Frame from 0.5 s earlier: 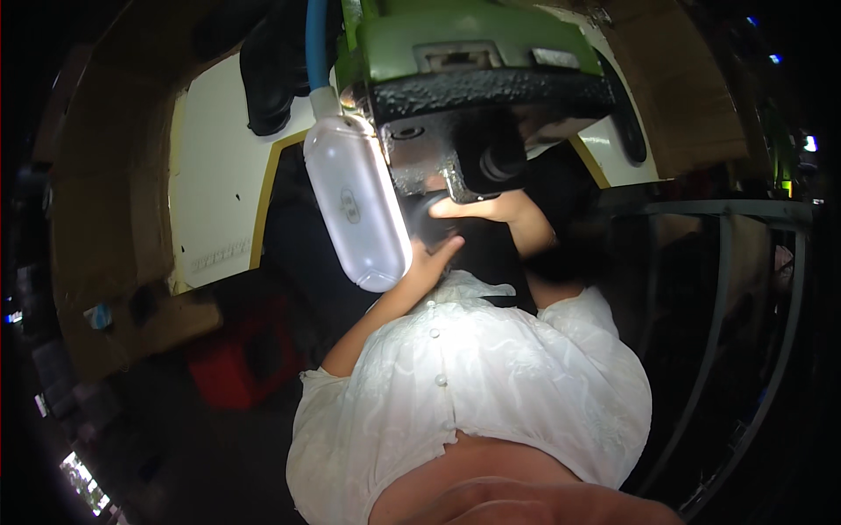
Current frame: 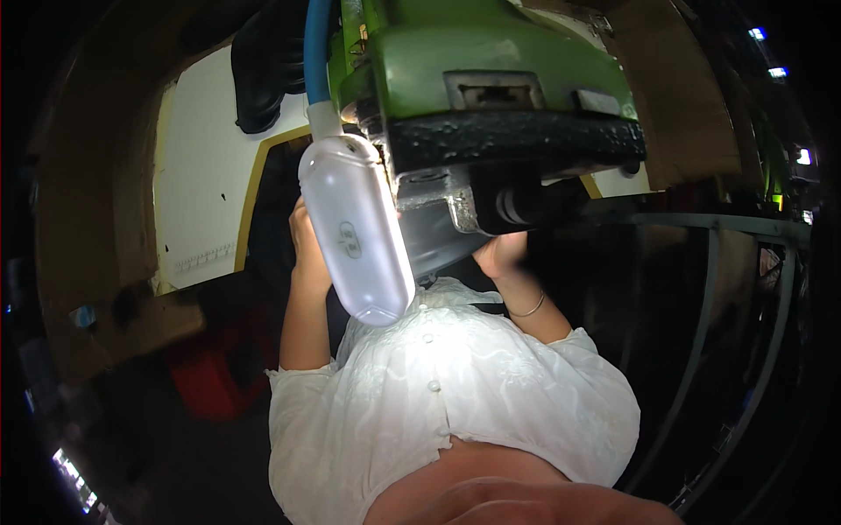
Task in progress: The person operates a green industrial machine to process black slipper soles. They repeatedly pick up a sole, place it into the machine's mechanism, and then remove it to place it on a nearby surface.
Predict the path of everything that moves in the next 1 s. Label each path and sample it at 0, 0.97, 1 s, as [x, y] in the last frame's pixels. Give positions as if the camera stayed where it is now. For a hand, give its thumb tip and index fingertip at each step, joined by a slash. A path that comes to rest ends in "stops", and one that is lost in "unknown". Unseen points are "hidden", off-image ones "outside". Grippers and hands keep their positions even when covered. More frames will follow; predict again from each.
black slipper sole: [434, 241] [608, 156] [606, 151]
left hand: [373, 214]/[360, 204] [320, 193]/[316, 186] [311, 186]/[305, 178]
right hand: [495, 195]/[479, 183] [604, 164]/[633, 168] [598, 162]/[630, 164]

